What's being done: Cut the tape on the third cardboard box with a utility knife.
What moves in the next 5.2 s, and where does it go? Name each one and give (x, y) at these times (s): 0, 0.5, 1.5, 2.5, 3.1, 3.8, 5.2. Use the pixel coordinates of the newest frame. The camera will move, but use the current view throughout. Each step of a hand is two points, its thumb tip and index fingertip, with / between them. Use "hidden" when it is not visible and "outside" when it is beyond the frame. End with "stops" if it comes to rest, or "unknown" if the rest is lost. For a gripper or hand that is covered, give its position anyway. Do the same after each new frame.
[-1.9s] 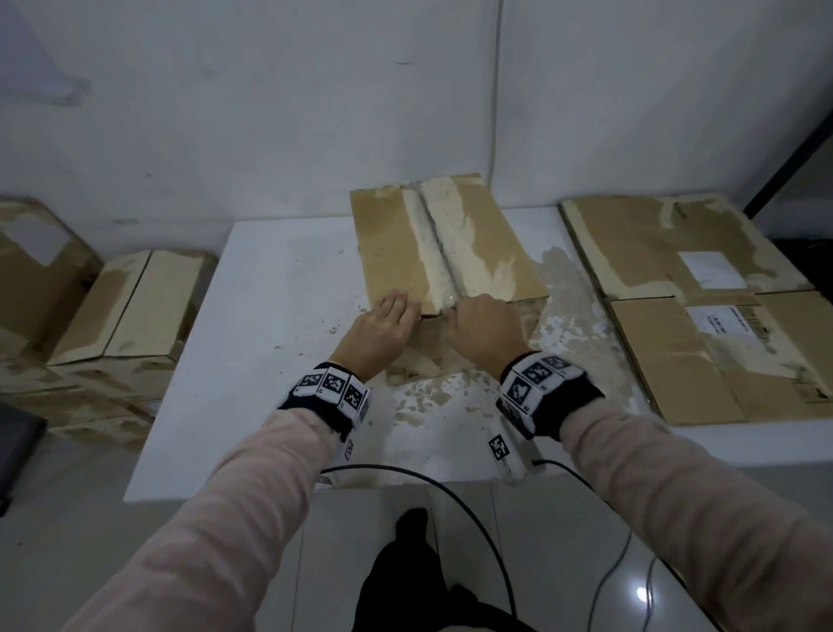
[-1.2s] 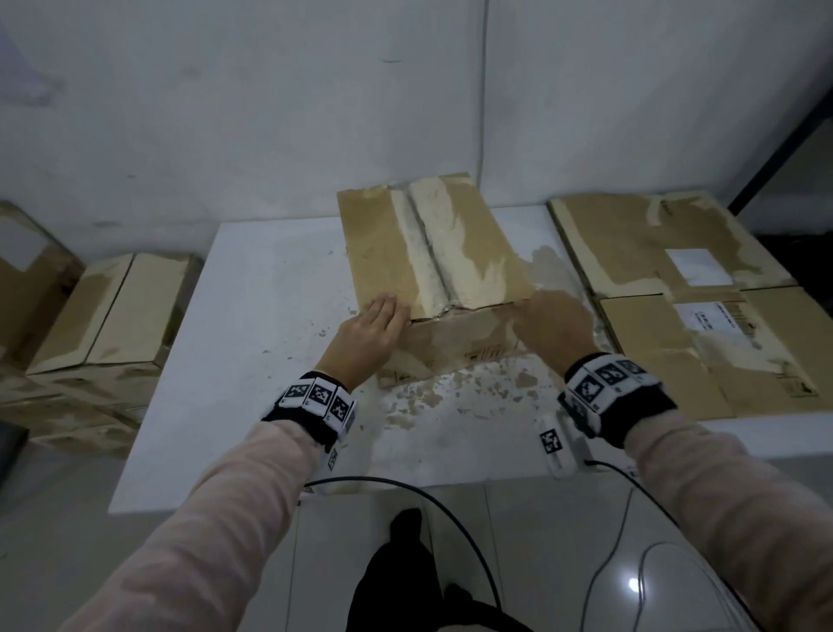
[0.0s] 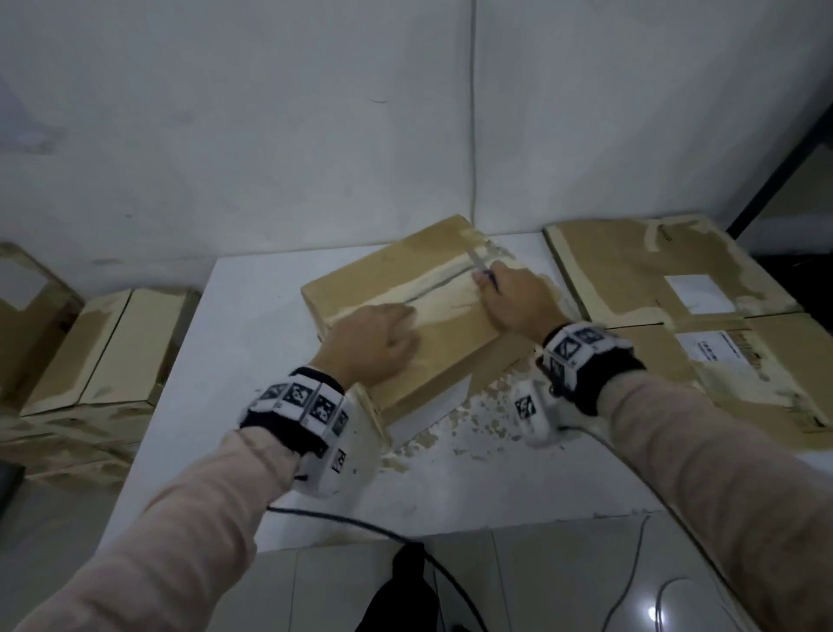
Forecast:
cardboard box with white labels: (427, 319) (421, 298) (443, 327) (439, 328) (437, 330) (434, 323) (446, 329)
blue utility knife: (484, 271) (467, 311) (482, 379) (459, 378) (567, 369) (544, 256) (542, 409)
left hand: (424, 331)/(416, 306) (343, 313)/(367, 285) (395, 385)/(412, 359) (372, 416)/(399, 388) (369, 419)/(393, 396) (395, 338)/(390, 340) (407, 333)/(407, 310)
right hand: (478, 270)/(491, 285) (460, 315)/(478, 322) (469, 376)/(491, 393) (456, 379)/(464, 396) (565, 353)/(586, 389) (533, 266)/(546, 263) (570, 280)/(560, 211)

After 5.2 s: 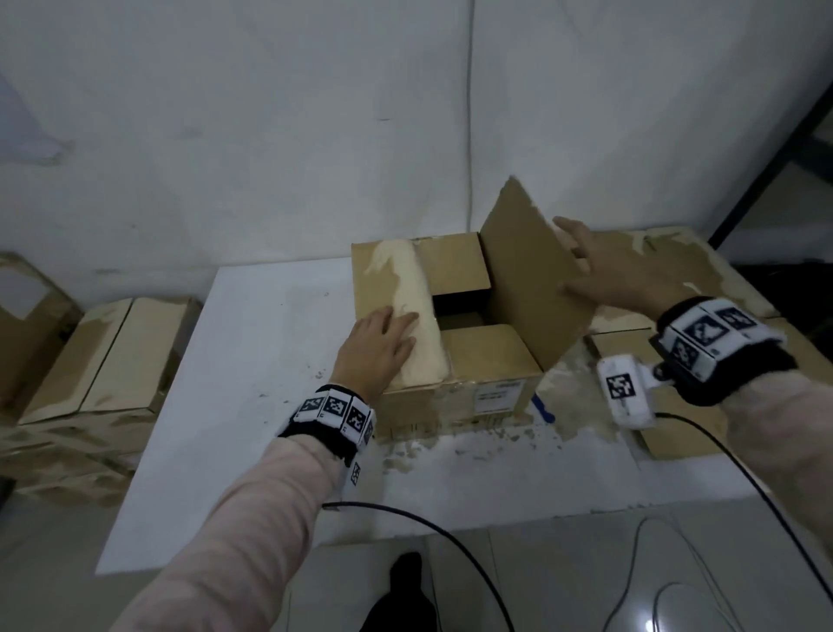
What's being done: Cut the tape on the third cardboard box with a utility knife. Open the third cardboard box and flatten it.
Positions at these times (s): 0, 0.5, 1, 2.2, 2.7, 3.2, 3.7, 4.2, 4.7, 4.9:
cardboard box with white labels: (449, 332) (467, 337) (435, 339) (449, 357) (439, 351) (435, 324) (439, 328) (437, 335) (436, 332) (441, 342)
left hand: (412, 337)/(411, 315) (462, 382)/(457, 367) (293, 380)/(294, 372) (398, 423)/(392, 381) (345, 337)/(344, 297) (341, 338)/(343, 291) (343, 330)/(342, 292) (353, 338)/(350, 327) (447, 381)/(429, 343) (456, 375)/(450, 318)
right hand: (565, 285)/(555, 221) (515, 379)/(511, 353) (458, 355)/(480, 329) (427, 265)/(423, 229) (414, 294)/(383, 253) (415, 215)/(414, 180) (431, 246)/(442, 225) (559, 281)/(586, 259) (548, 255)/(542, 249) (476, 229)/(469, 227)

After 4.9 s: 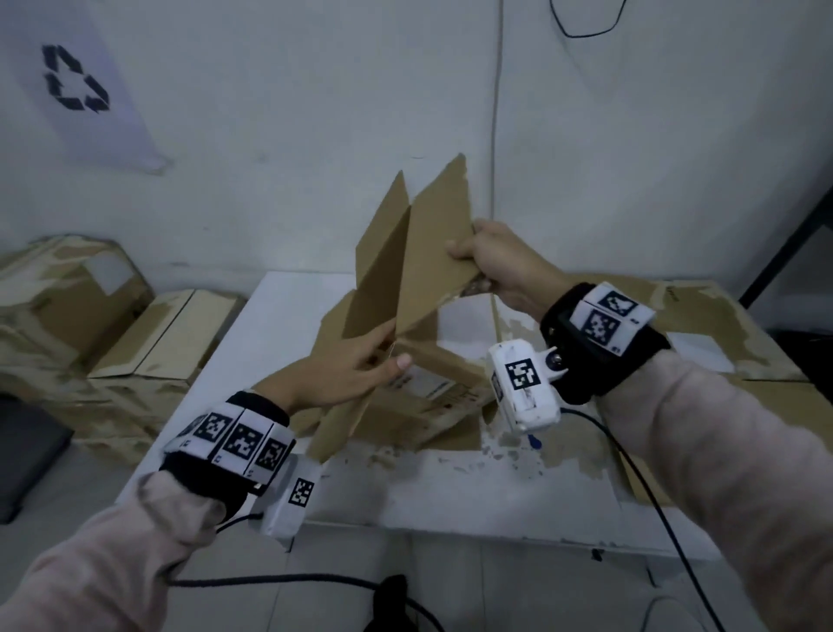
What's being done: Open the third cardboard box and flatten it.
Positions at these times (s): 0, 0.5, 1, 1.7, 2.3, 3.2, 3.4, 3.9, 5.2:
cardboard box with white labels: (410, 332) (352, 318) (360, 310) (347, 318) (358, 327) (355, 335) (358, 331) (370, 326) (398, 376)
left hand: (413, 356)/(423, 315) (301, 340)/(304, 348) (276, 294)/(245, 273) (333, 280)/(298, 264) (340, 274)/(321, 275) (303, 284)/(297, 280) (310, 280)/(303, 274) (349, 270)/(330, 265) (369, 306)/(369, 298)
right hand: (452, 243)/(446, 241) (430, 309)/(443, 325) (424, 302)/(443, 301) (409, 250)/(411, 266) (422, 385)/(394, 346) (395, 337)/(398, 312) (432, 314)/(451, 286) (425, 218)/(432, 234) (434, 311)/(442, 298)

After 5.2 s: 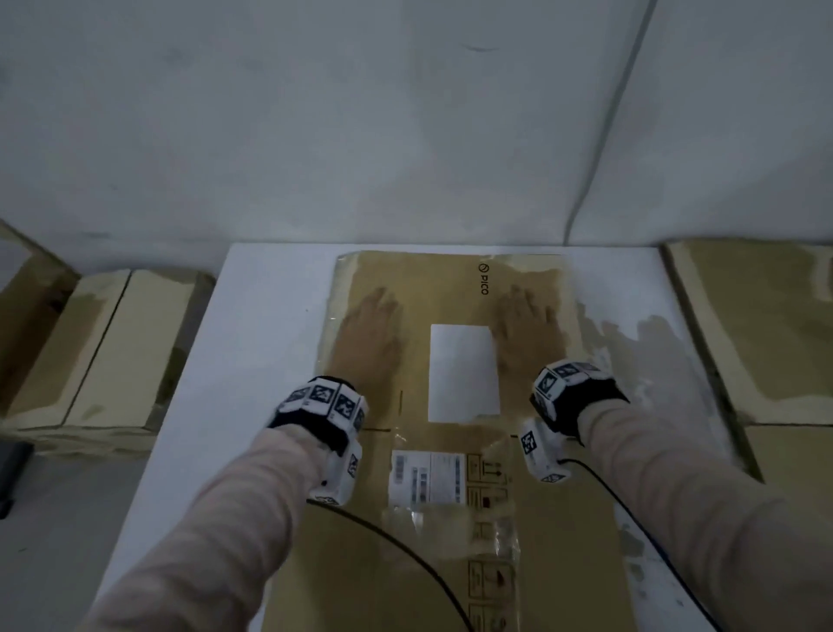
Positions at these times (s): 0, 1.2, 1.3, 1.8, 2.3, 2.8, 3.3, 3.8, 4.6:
cardboard box with white labels: (452, 430) (452, 421) (452, 423) (461, 440) (453, 438) (605, 456) outside outside outside
blue utility knife: (643, 506) (643, 506) (643, 506) (643, 506) hidden hidden hidden hidden (734, 601)
left hand: (401, 327)/(396, 303) (438, 407)/(422, 375) (431, 465)/(419, 412) (379, 556)/(347, 487) (335, 528)/(298, 510) (426, 506)/(429, 544) (771, 498)/(811, 551) (774, 499)/(746, 460) (686, 537)/(672, 518)
right hand: (497, 322)/(504, 294) (431, 443)/(433, 423) (435, 452)/(438, 435) (564, 542)/(567, 467) (597, 529)/(632, 487) outside outside outside outside

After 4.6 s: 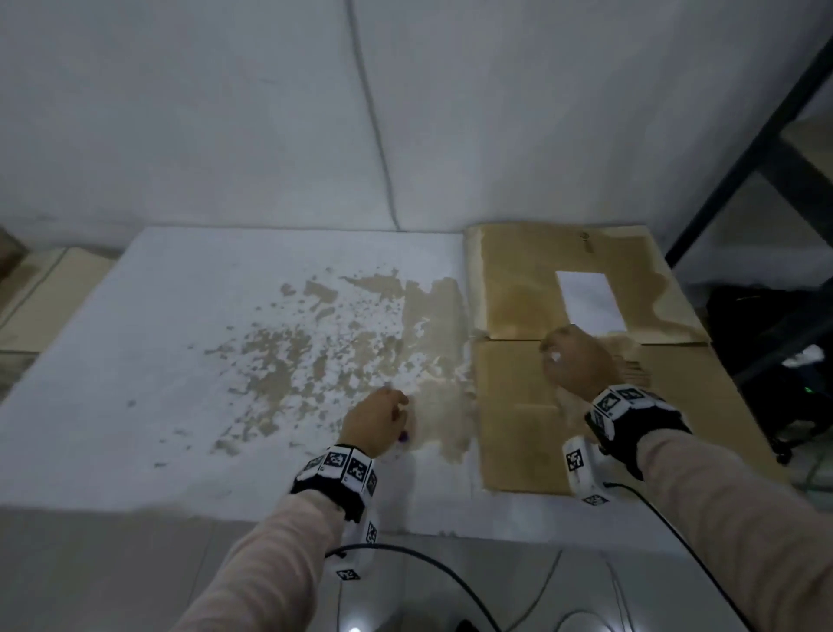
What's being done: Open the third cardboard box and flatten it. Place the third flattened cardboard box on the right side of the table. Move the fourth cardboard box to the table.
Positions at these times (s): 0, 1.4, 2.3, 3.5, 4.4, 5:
cardboard box with torn pale patches: (17, 264) (17, 264) (81, 280) (191, 228) (402, 288) (395, 283)
left hand: (401, 406)/(405, 401) outside outside outside (156, 285)/(166, 283) (217, 286)/(214, 271)
right hand: (548, 359)/(542, 350) outside outside outside (261, 304)/(284, 299) (326, 283)/(322, 263)

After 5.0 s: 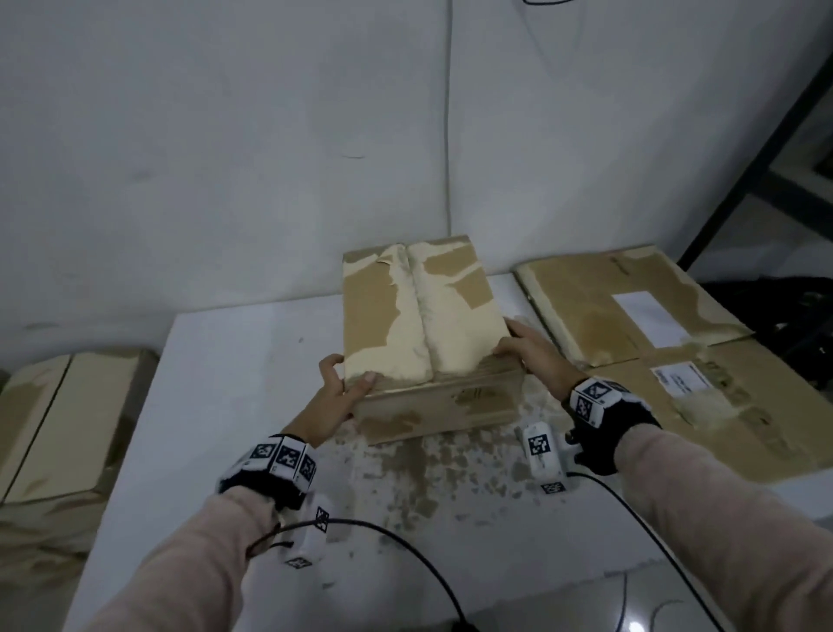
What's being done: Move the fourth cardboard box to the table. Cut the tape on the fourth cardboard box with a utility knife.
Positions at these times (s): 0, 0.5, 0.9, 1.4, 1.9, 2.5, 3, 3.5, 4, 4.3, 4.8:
blue utility knife: (545, 468) (545, 468) (545, 468) (545, 468) (545, 468) (533, 378) (414, 263) (386, 273) (385, 280) (389, 303) (401, 348)
cardboard box with torn pale patches: (427, 328) (446, 319) (421, 325) (424, 352) (419, 356) (411, 356) (383, 353) (368, 342) (368, 346) (370, 345) (378, 347)
left hand: (372, 370)/(348, 354) (379, 305)/(383, 295) (383, 332)/(373, 328) (330, 374)/(346, 378) (362, 361)/(332, 345) (359, 362)/(330, 344) (361, 318)/(346, 296) (361, 319)/(350, 298) (364, 322)/(351, 297) (363, 321)/(352, 299) (357, 321)/(350, 306)
right hand: (492, 346)/(480, 327) (456, 303)/(444, 289) (458, 287)/(472, 319) (465, 331)/(492, 319) (512, 444)/(545, 436) (527, 380)/(542, 393) (419, 270)/(429, 275) (384, 269)/(401, 275) (386, 288)/(397, 287) (391, 308)/(400, 312) (404, 352)/(412, 363)

